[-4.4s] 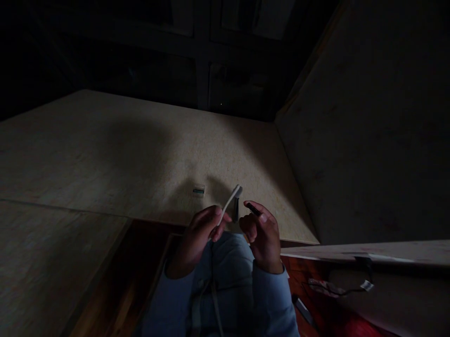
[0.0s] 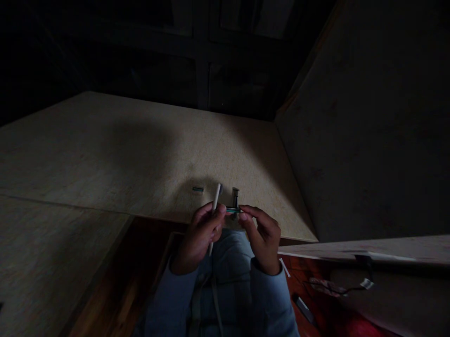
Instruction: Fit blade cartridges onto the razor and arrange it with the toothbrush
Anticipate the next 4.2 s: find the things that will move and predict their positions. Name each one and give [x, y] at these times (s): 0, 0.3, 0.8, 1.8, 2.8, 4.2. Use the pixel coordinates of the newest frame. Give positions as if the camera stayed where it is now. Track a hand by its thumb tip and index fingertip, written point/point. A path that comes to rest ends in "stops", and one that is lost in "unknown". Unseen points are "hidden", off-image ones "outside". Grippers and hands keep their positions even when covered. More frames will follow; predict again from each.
white toothbrush: [214, 211] [212, 213] [216, 221] [224, 221] [226, 224] [209, 211]
black and teal blade cartridge: [233, 211] [229, 215] [232, 231] [241, 216] [239, 219] [231, 214]
left hand: [229, 206]/[220, 218] [225, 208]/[218, 220] [230, 220]/[229, 225] [225, 218]/[229, 237] [227, 220]/[228, 240] [224, 208]/[222, 213]
right hand: [241, 217]/[239, 210] [233, 225]/[234, 215] [230, 246]/[227, 217] [239, 228]/[240, 205] [236, 233]/[236, 209] [223, 220]/[229, 200]

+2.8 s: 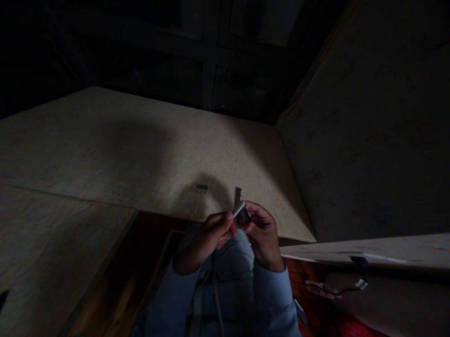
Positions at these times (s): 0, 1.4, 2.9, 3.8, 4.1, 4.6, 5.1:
white toothbrush: [233, 218] [216, 206] [212, 206] [219, 208] [225, 209] [228, 210] [227, 213]
black and teal blade cartridge: [245, 214] [236, 210] [233, 204] [240, 206] [245, 207] [248, 204] [247, 203]
left hand: [235, 214]/[234, 235] [231, 203]/[227, 209] [230, 202]/[222, 205] [235, 205]/[231, 208] [241, 205]/[236, 209] [245, 203]/[238, 209] [242, 206]/[241, 210]
right hand: [243, 227]/[243, 205] [228, 216]/[235, 197] [239, 208]/[234, 199] [242, 211]/[244, 203] [244, 211]/[242, 204] [248, 206]/[245, 209] [249, 206]/[244, 210]

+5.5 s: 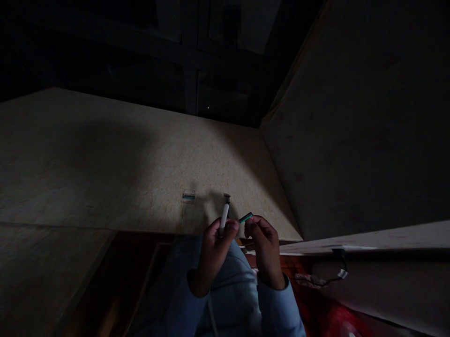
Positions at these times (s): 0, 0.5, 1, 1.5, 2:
white toothbrush: [222, 226] [226, 230] [229, 232] [223, 229] [222, 227]
black and teal blade cartridge: [245, 218] [246, 222] [248, 222] [279, 216] hidden
left hand: [238, 223]/[236, 225] [243, 228]/[240, 229] [245, 230]/[242, 232] [238, 226]/[235, 231] [235, 225]/[232, 229]
right hand: [249, 219]/[245, 225] [248, 226]/[245, 230] [248, 226]/[245, 228] [277, 219]/[277, 223] unknown

